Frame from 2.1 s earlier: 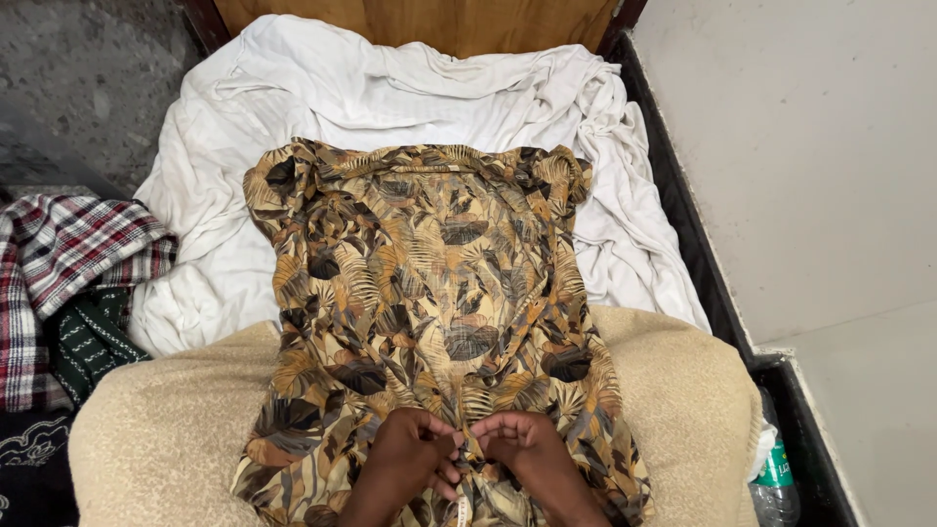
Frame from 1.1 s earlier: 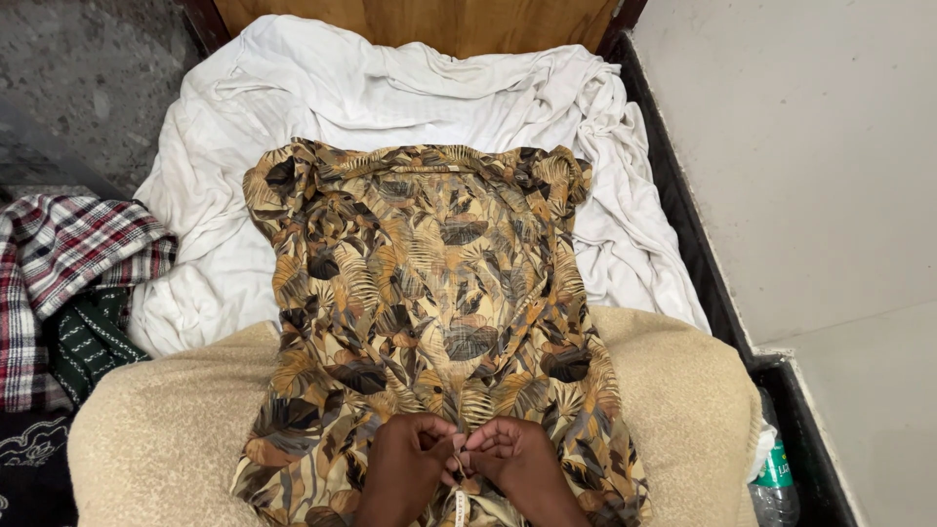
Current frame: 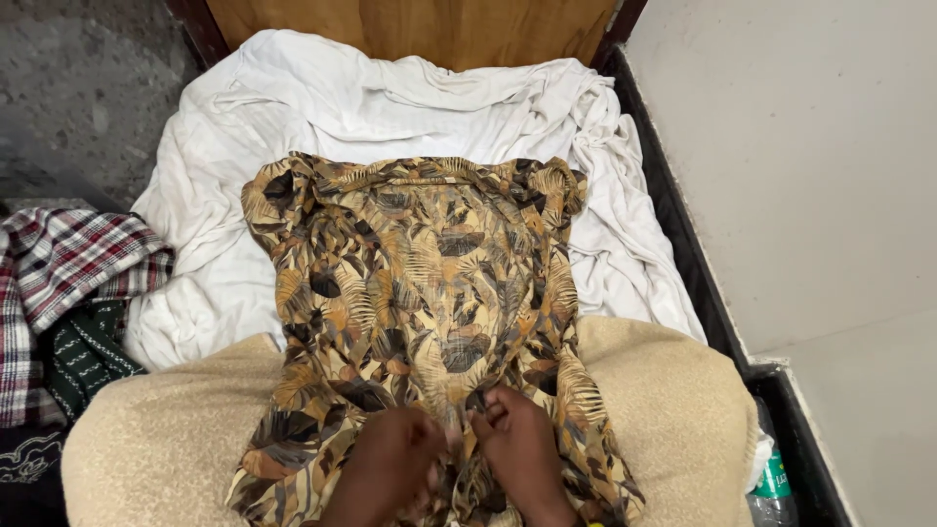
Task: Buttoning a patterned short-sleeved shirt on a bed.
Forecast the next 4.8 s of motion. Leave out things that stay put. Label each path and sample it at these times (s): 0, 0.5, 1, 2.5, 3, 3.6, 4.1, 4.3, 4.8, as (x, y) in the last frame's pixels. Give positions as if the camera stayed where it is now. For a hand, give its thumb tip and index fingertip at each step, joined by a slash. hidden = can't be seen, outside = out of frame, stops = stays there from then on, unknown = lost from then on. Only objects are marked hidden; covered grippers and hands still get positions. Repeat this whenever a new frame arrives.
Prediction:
left hand: (452, 441)/(434, 458) (441, 415)/(419, 429) (437, 408)/(435, 418) (437, 400)/(443, 403) (448, 456)/(448, 464) (431, 383)/(411, 397) (438, 398)/(426, 405) (441, 400)/(436, 404) (439, 405)/(438, 409)
right hand: (469, 416)/(480, 417) (451, 415)/(453, 406) (453, 411)/(452, 404) (451, 410)/(453, 408) (456, 387)/(465, 398) (453, 401)/(454, 393) (458, 397)/(457, 390) (458, 395)/(457, 388) (471, 392)/(460, 387)

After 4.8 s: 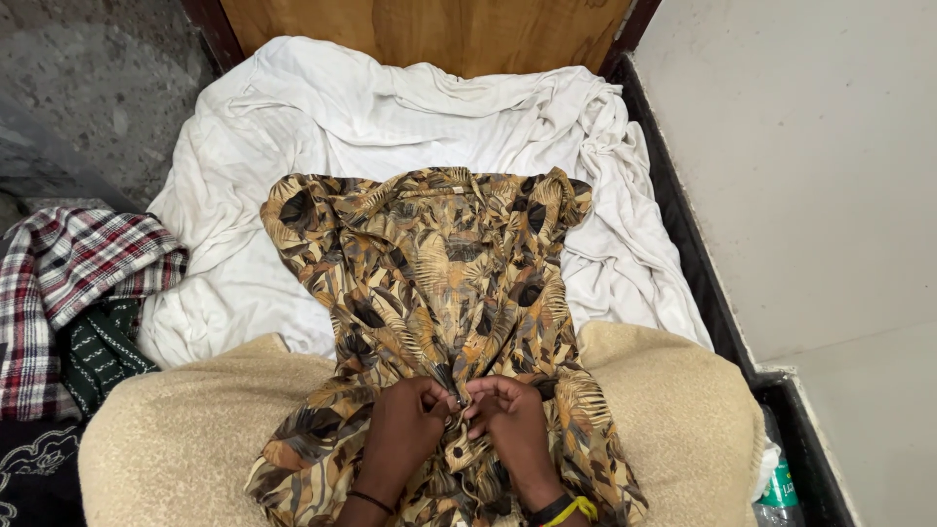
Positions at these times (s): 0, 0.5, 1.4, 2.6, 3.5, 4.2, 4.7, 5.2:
left hand: (446, 404)/(446, 408) (450, 401)/(449, 407) (452, 391)/(446, 399) (463, 404)/(457, 397) (456, 386)/(445, 385) (428, 414)/(418, 403) (458, 379)/(459, 374) (458, 380)/(456, 378)
right hand: (478, 392)/(467, 387) (463, 403)/(460, 394) (461, 399)/(461, 400) (482, 393)/(475, 395) (467, 411)/(467, 391) (463, 414)/(474, 417) (474, 373)/(467, 382) (472, 379)/(464, 380)

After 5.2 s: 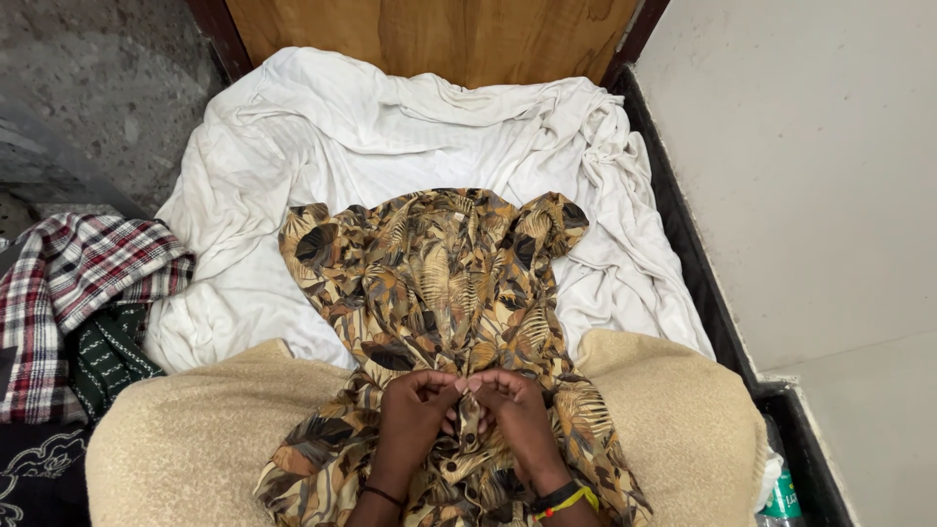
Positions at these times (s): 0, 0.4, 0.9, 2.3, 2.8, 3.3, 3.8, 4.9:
left hand: (460, 384)/(459, 383) (456, 387)/(457, 383) (462, 393)/(462, 388) (455, 390)/(457, 381) (455, 386)/(448, 379) (453, 382)/(451, 374) (455, 383)/(451, 365) (450, 381)/(449, 392)
right hand: (475, 383)/(467, 385) (481, 383)/(471, 386) (475, 380)/(479, 381) (473, 386)/(466, 382) (459, 392)/(460, 386) (458, 398)/(461, 394) (469, 391)/(467, 391) (473, 384)/(470, 392)

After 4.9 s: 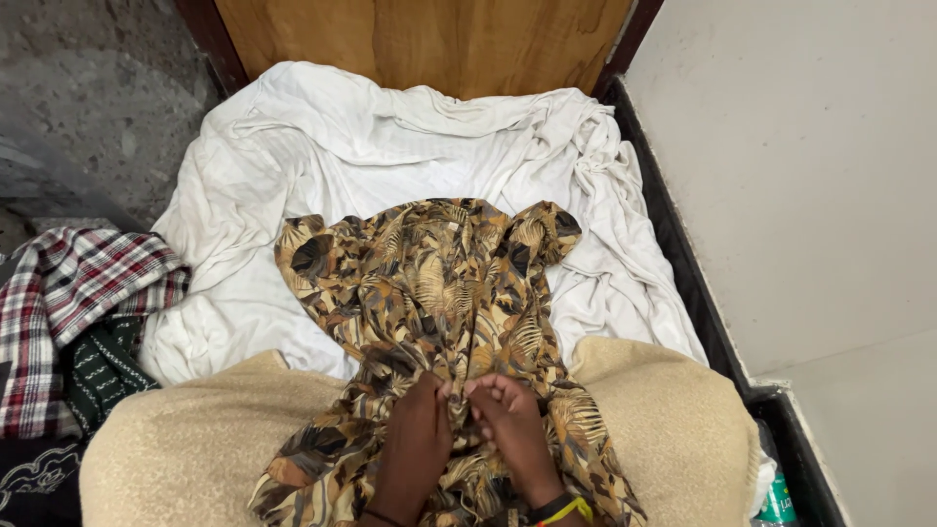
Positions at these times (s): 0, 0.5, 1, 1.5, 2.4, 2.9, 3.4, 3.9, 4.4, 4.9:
left hand: (446, 388)/(445, 399) (439, 434)/(434, 433) (428, 397)/(407, 380) (403, 397)/(400, 398) (453, 378)/(450, 376) (453, 372)/(455, 366) (450, 373)/(450, 369) (455, 372)/(452, 366) (453, 373)/(449, 363) (466, 368)/(456, 361)
right hand: (469, 390)/(466, 398) (455, 421)/(458, 419) (463, 410)/(474, 412) (463, 403)/(463, 383) (484, 369)/(481, 364) (466, 379)/(468, 372) (470, 376)/(461, 370) (463, 381)/(465, 379) (459, 382)/(458, 382) (477, 380)/(470, 377)

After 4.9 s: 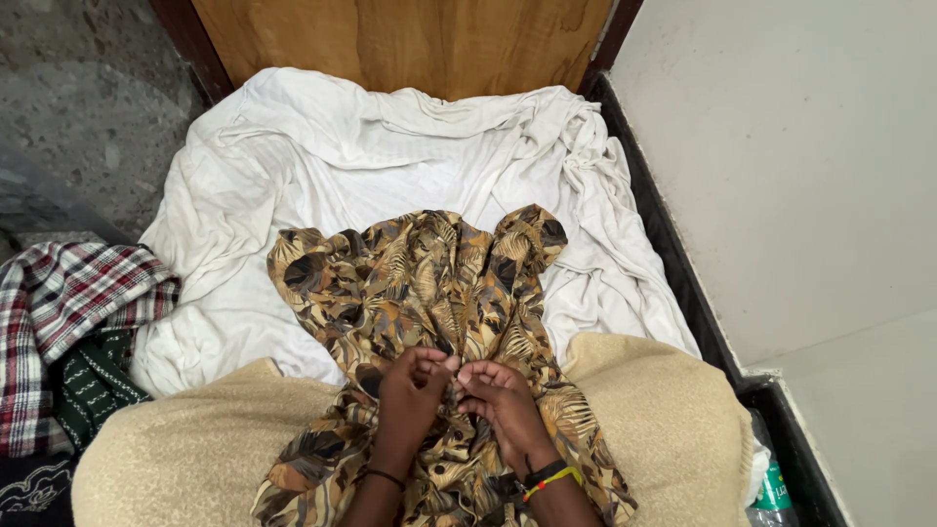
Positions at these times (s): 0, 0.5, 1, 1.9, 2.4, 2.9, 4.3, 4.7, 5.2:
left hand: (456, 365)/(445, 358) (451, 430)/(451, 431) (437, 384)/(420, 402) (445, 377)/(444, 378) (446, 378)/(443, 382) (445, 376)/(442, 383) (438, 375)/(440, 375) (440, 375)/(443, 380) (446, 375)/(447, 378)
right hand: (468, 376)/(461, 374) (460, 370)/(466, 377) (453, 402)/(467, 397) (450, 391)/(448, 389) (457, 383)/(459, 379) (457, 383)/(456, 377) (450, 386)/(450, 377) (454, 383)/(453, 373) (458, 383)/(457, 372)

